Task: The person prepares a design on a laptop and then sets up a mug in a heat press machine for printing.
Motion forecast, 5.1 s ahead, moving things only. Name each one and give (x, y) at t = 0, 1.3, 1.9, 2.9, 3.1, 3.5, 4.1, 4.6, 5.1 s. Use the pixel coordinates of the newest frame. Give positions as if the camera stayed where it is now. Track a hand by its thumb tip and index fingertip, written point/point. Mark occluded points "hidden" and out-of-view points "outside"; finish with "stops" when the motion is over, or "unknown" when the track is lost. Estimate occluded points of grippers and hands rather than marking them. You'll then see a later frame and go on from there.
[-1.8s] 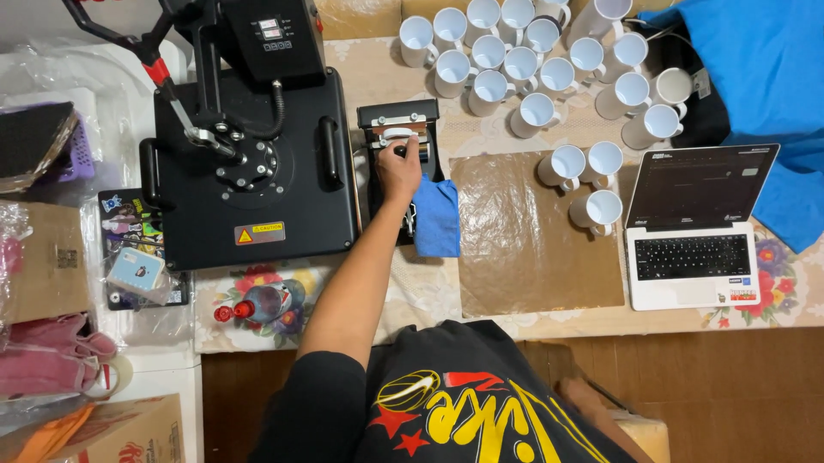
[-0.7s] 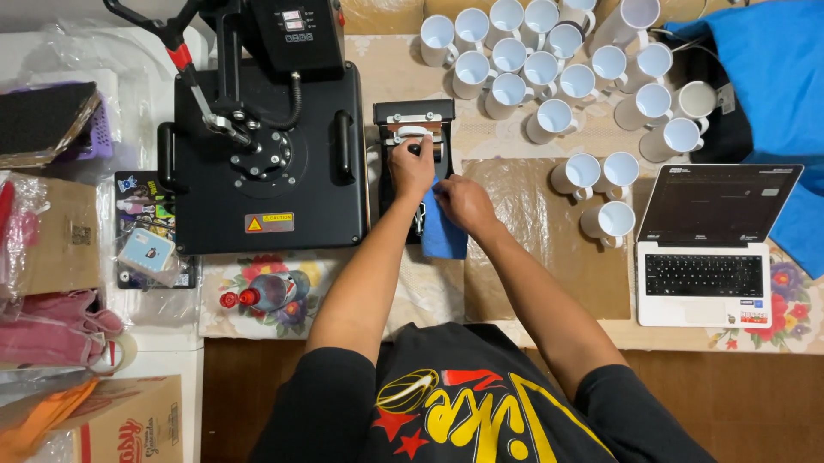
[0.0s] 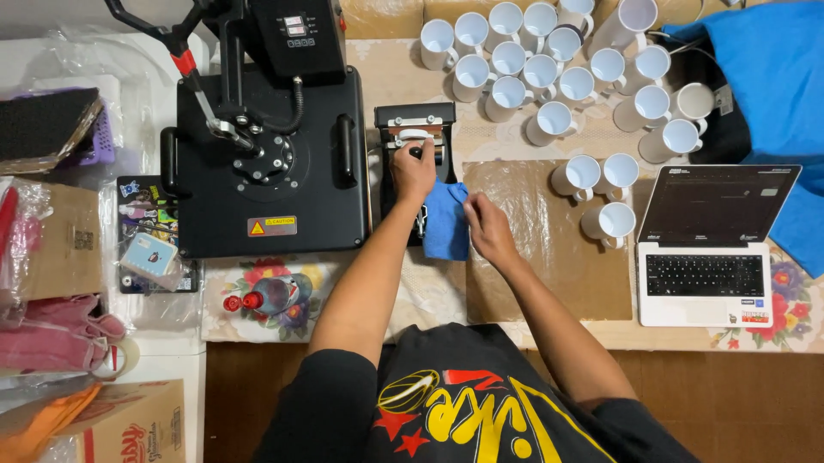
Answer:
blue cloth: (445, 221) (445, 220) (451, 216) (443, 213) (446, 215) (447, 208) (429, 216) stops
right hand: (465, 203)/(465, 203) (452, 211)/(480, 195) (460, 206)/(471, 203) (449, 203)/(466, 176) (450, 208)/(469, 184) (418, 254)/(429, 196) (435, 230)/(427, 191) stops

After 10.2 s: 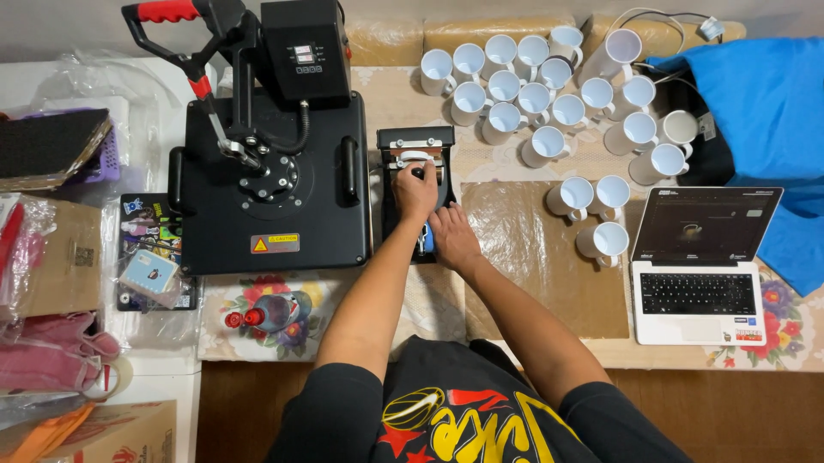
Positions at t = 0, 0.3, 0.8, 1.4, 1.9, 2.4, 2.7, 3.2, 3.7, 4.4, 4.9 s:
right hand: (440, 246)/(430, 215) (438, 249)/(430, 215) (427, 258)/(432, 219) (425, 258)/(431, 218) (431, 246)/(433, 218) (441, 240)/(433, 222) (441, 240)/(433, 222) (438, 237)/(433, 220) (438, 243)/(433, 220) stops

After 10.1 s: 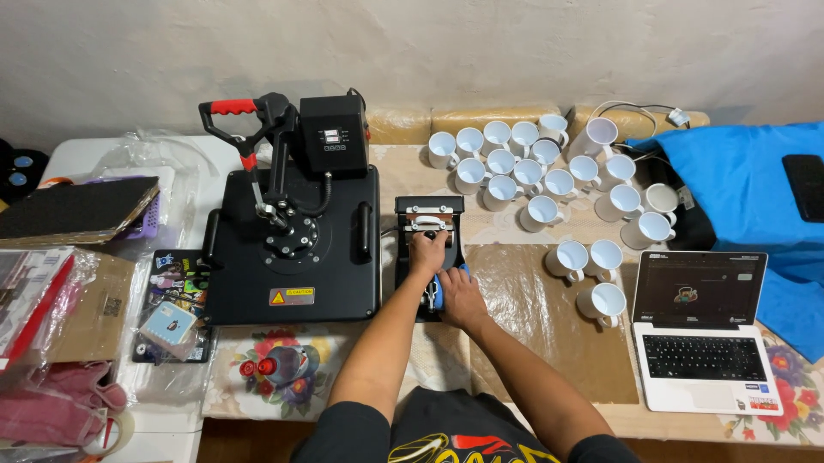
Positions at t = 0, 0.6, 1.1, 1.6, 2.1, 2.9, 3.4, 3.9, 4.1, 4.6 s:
blue cloth: (440, 291) (441, 291) (440, 291) (436, 292) (442, 293) (444, 294) (455, 285) (467, 273) (477, 223) (438, 226)
left hand: (443, 231)/(443, 248) (445, 231)/(443, 249) (442, 233)/(441, 249) (435, 232)/(437, 246) (444, 232)/(443, 248) (457, 251)/(452, 274) (452, 375)/(452, 380) (446, 373)/(447, 356) (451, 364)/(450, 355) (454, 367)/(449, 359)
right hand: (441, 316)/(440, 272) (440, 315)/(440, 273) (437, 318)/(438, 270) (437, 319)/(436, 272) (440, 318)/(440, 273) (440, 318)/(444, 274) (445, 309)/(458, 271) (476, 278)/(483, 271) (483, 236)/(488, 231) (435, 228)/(428, 223)

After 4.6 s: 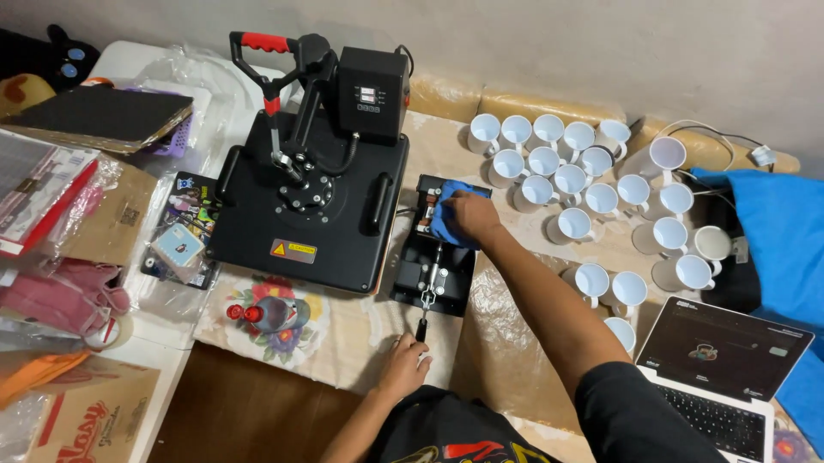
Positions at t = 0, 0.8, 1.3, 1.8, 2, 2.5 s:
blue cloth: (451, 215) (516, 280) (519, 310) (542, 352) (553, 346) (558, 343)
white mug: (440, 213) (503, 259) (517, 288) (551, 336) (558, 326) (569, 318)
left hand: (431, 358)/(428, 349) (475, 345)/(476, 335) (499, 272)/(495, 270) (485, 261)/(489, 257) (489, 256)/(491, 252) (506, 266)/(495, 225)
right hand: (447, 216)/(442, 209) (518, 288)/(528, 273) (525, 321)/(535, 307) (549, 373)/(559, 361) (559, 365)/(571, 352) (568, 356)/(577, 351)

